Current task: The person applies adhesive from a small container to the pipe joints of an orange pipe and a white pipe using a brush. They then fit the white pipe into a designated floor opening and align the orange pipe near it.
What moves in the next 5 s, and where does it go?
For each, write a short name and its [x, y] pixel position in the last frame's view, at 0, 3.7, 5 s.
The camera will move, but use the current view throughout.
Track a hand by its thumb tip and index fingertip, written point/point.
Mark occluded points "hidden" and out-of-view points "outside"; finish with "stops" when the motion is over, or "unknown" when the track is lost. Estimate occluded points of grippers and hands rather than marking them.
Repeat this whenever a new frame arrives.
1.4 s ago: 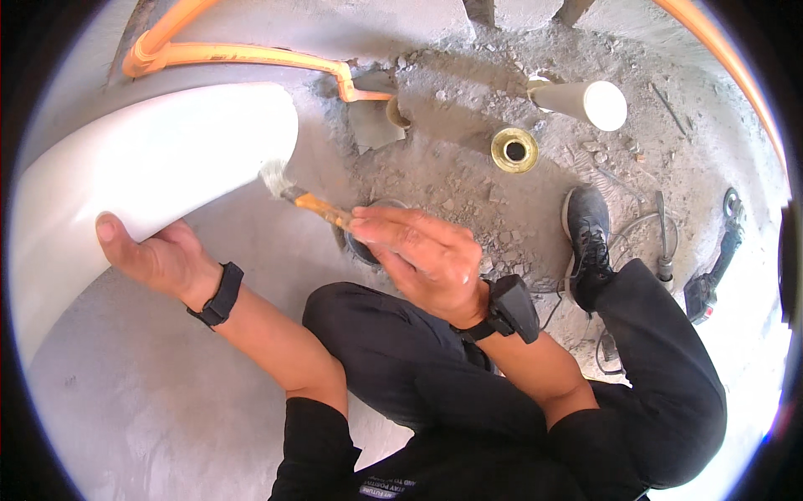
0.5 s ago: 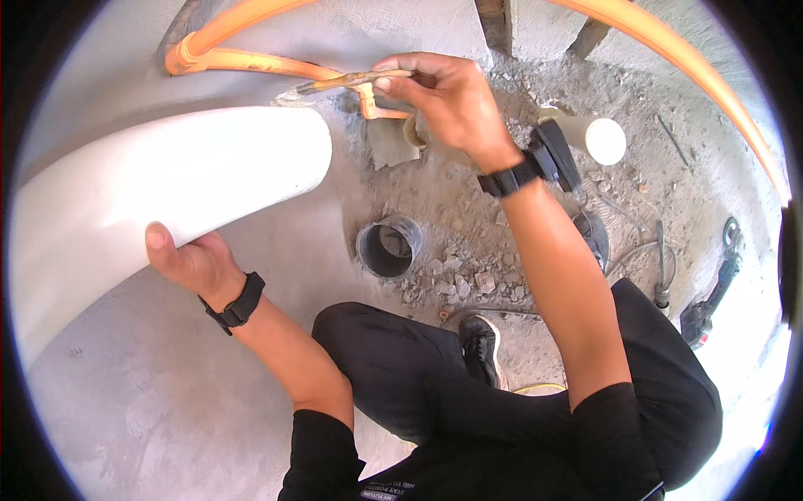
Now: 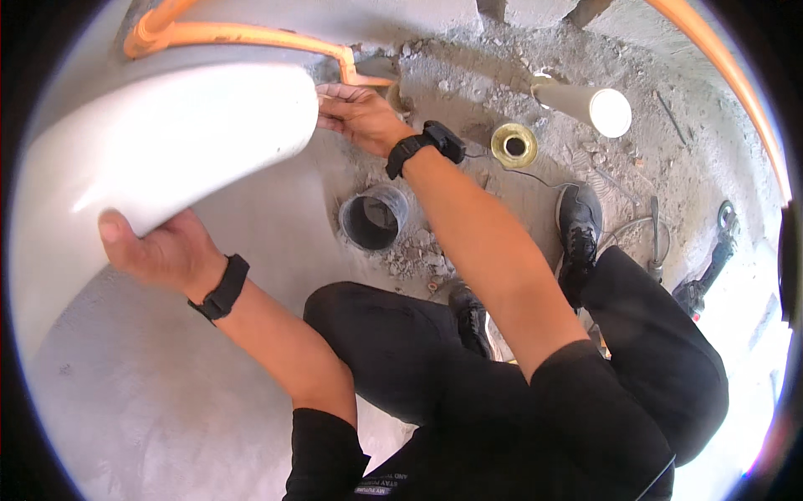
small brush with orange wooden handle: hidden [334, 171] [328, 75]
large white PVC pipe: [157, 144] [235, 102] [153, 192]
left hand: [105, 220]/[112, 163] [115, 220]/[47, 171] [135, 257]/[125, 202]
right hand: [315, 98]/[307, 94] [368, 209]/[357, 195] [356, 61]/[349, 61]

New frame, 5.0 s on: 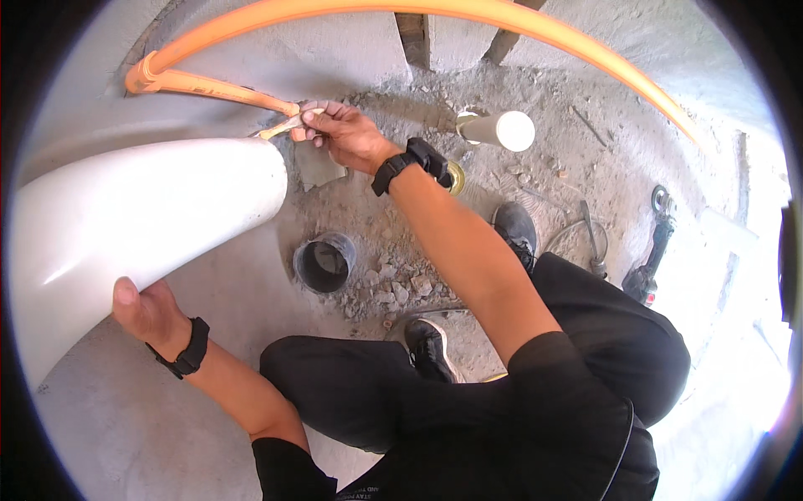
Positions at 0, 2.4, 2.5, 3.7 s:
small brush with orange wooden handle: [284, 127] [454, 166] [457, 167] [402, 184]
blue adhesive can with gold top: [454, 178] [454, 178] [454, 178] [391, 205]
large white PVC pipe: [138, 219] [207, 176] stops
left hand: [117, 280]/[106, 231] [461, 218]/[421, 191] [463, 215]/[423, 186] [409, 218]/[372, 193]
right hand: [308, 113]/[301, 114] [462, 165]/[461, 166] [461, 164]/[460, 165] [413, 181]/[407, 181]

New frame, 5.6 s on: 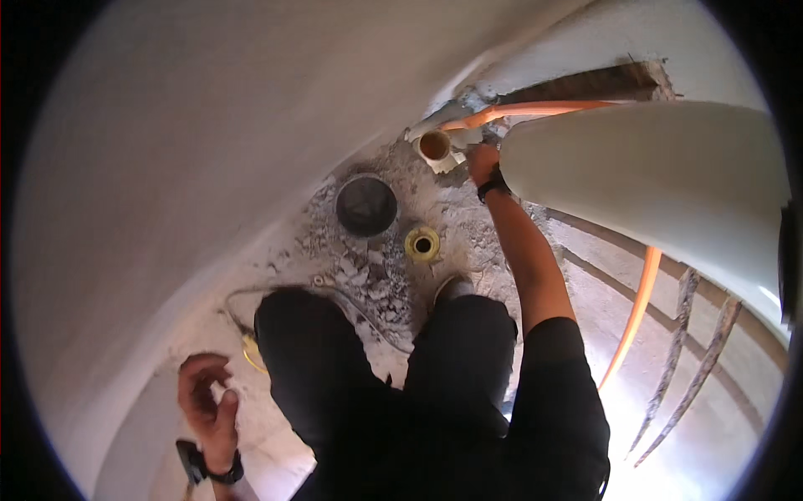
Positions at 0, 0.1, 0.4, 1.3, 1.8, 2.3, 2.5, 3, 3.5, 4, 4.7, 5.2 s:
small brush with orange wooden handle: hidden [447, 150] [459, 143] hidden hidden hidden hidden [446, 150] [440, 245] [456, 242] [462, 250] [458, 253]
blue adhesive can with gold top: [423, 243] [423, 243] [423, 243] [423, 243] [423, 243] [423, 243] [423, 243] [423, 243] [423, 243] [434, 238] [439, 247] [436, 246]
left hand: [258, 394]/[237, 364] [212, 387]/[202, 370] [194, 389]/[189, 376] [216, 372]/[211, 363] [219, 383]/[212, 373] [221, 376]/[212, 365] [222, 378]/[214, 367] [234, 330]/[230, 313] [253, 310]/[254, 288] [260, 308]/[261, 286] [268, 304]/[268, 280] [268, 300]/[267, 275]
right hand: [469, 146]/[473, 144] [457, 147]/[459, 147] [449, 134]/[454, 130] [439, 137]/[445, 139] [423, 150]/[426, 147] [435, 135]/[441, 134] [432, 133]/[439, 134] [454, 150]/[458, 149] [464, 248]/[464, 239] [461, 255]/[457, 244] [467, 255]/[465, 249] [462, 259]/[463, 252]

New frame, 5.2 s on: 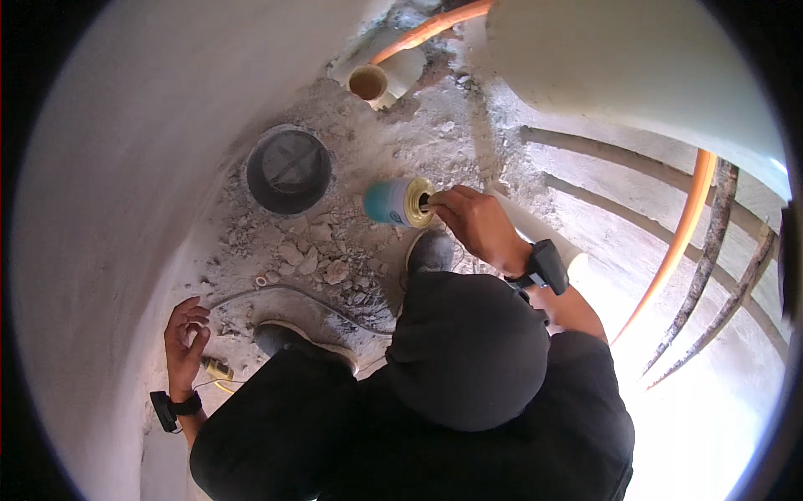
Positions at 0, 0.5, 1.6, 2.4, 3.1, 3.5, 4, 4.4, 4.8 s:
small brush with orange wooden handle: [432, 205] [396, 198] [427, 191] [376, 80] hidden hidden hidden hidden hidden
blue adhesive can with gold top: [399, 202] [389, 197] [380, 199] stops
left hand: [210, 330]/[200, 299] [212, 322]/[203, 289] [214, 319]/[205, 286] [203, 373]/[189, 347] [218, 375]/[208, 358] stops
right hand: [438, 212]/[438, 202] [417, 204]/[411, 194] [456, 187]/[454, 179] [381, 69]/[385, 68] [376, 71]/[380, 73] [372, 75]/[377, 77] [365, 90]/[368, 86] [358, 80]/[361, 80] [363, 74]/[366, 75]

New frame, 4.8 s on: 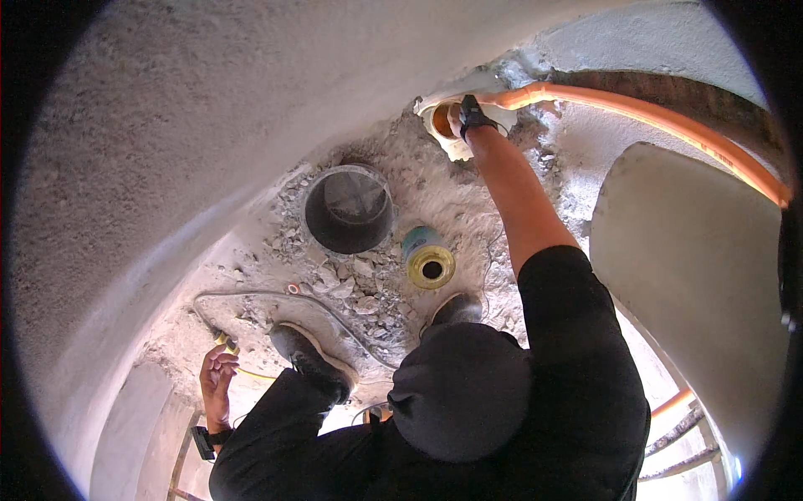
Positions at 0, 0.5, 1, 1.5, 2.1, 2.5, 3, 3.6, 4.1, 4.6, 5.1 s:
small brush with orange wooden handle: hidden hidden hidden hidden [478, 194] [454, 298] [459, 293] [407, 303] [388, 294] [383, 295] [488, 224]
blue adhesive can with gold top: [428, 259] [428, 259] [428, 259] [428, 259] [428, 259] [428, 259] [430, 288] [375, 305] [359, 299] [348, 293] [336, 292]
left hand: [230, 368]/[225, 347] [230, 369]/[224, 348] [230, 368]/[226, 348] [229, 365]/[226, 345] [265, 345]/[264, 316] [408, 306]/[397, 250] [417, 303]/[422, 258] [366, 325]/[368, 281] [353, 317]/[350, 273] [343, 312]/[335, 267] [332, 306]/[320, 266]
right hand: [446, 110]/[449, 111] [443, 113]/[448, 115] [445, 114]/[448, 115] [448, 117]/[452, 114] [494, 223]/[493, 206] [476, 332]/[470, 305] [472, 308]/[463, 293] [427, 318]/[415, 298] [395, 302]/[390, 295] [405, 302]/[398, 287] [519, 244]/[517, 235]

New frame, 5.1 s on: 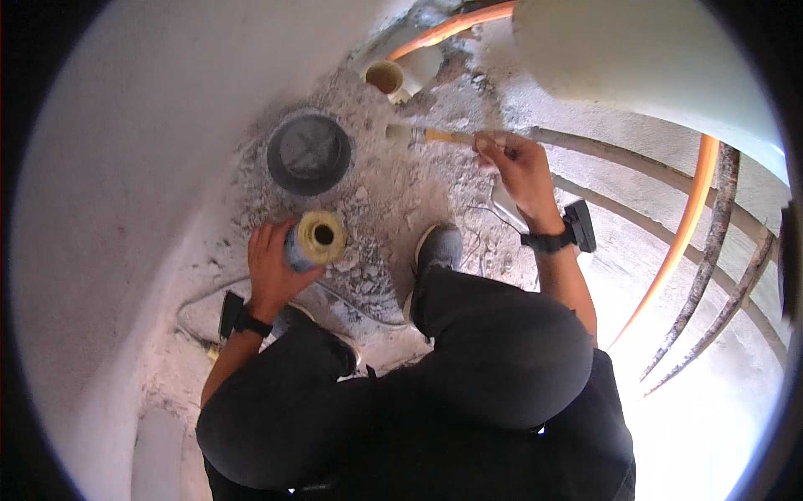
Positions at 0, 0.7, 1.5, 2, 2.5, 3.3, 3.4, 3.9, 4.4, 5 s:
small brush with orange wooden handle: [444, 135] hidden hidden hidden hidden [419, 125] [378, 158] [280, 229] [228, 261] [234, 292]
blue adhesive can with gold top: [315, 240] [263, 309] [271, 314] [271, 315] [273, 312] [272, 250] [274, 249] [271, 237] [234, 247] [234, 264]
large white PVC pipe: [640, 63] [640, 63] [640, 63] [640, 63] [640, 63] [640, 63] [640, 63] [640, 63] [640, 63] [728, 73]
left hand: [314, 261]/[294, 220] [275, 329]/[243, 291] [285, 340]/[250, 298] [287, 340]/[253, 299] [287, 338]/[255, 297] [284, 277]/[254, 237] [283, 272]/[255, 233] [277, 266]/[244, 232] [255, 261]/[214, 245] [193, 360]/[168, 347]
right hand: [477, 145]/[473, 141] [394, 68]/[397, 68] [384, 74]/[386, 74] [374, 71]/[379, 71] [376, 72]/[378, 73] [454, 143]/[445, 128] [424, 165]/[410, 150] [284, 253]/[266, 246] [685, 265]/[726, 216] unknown

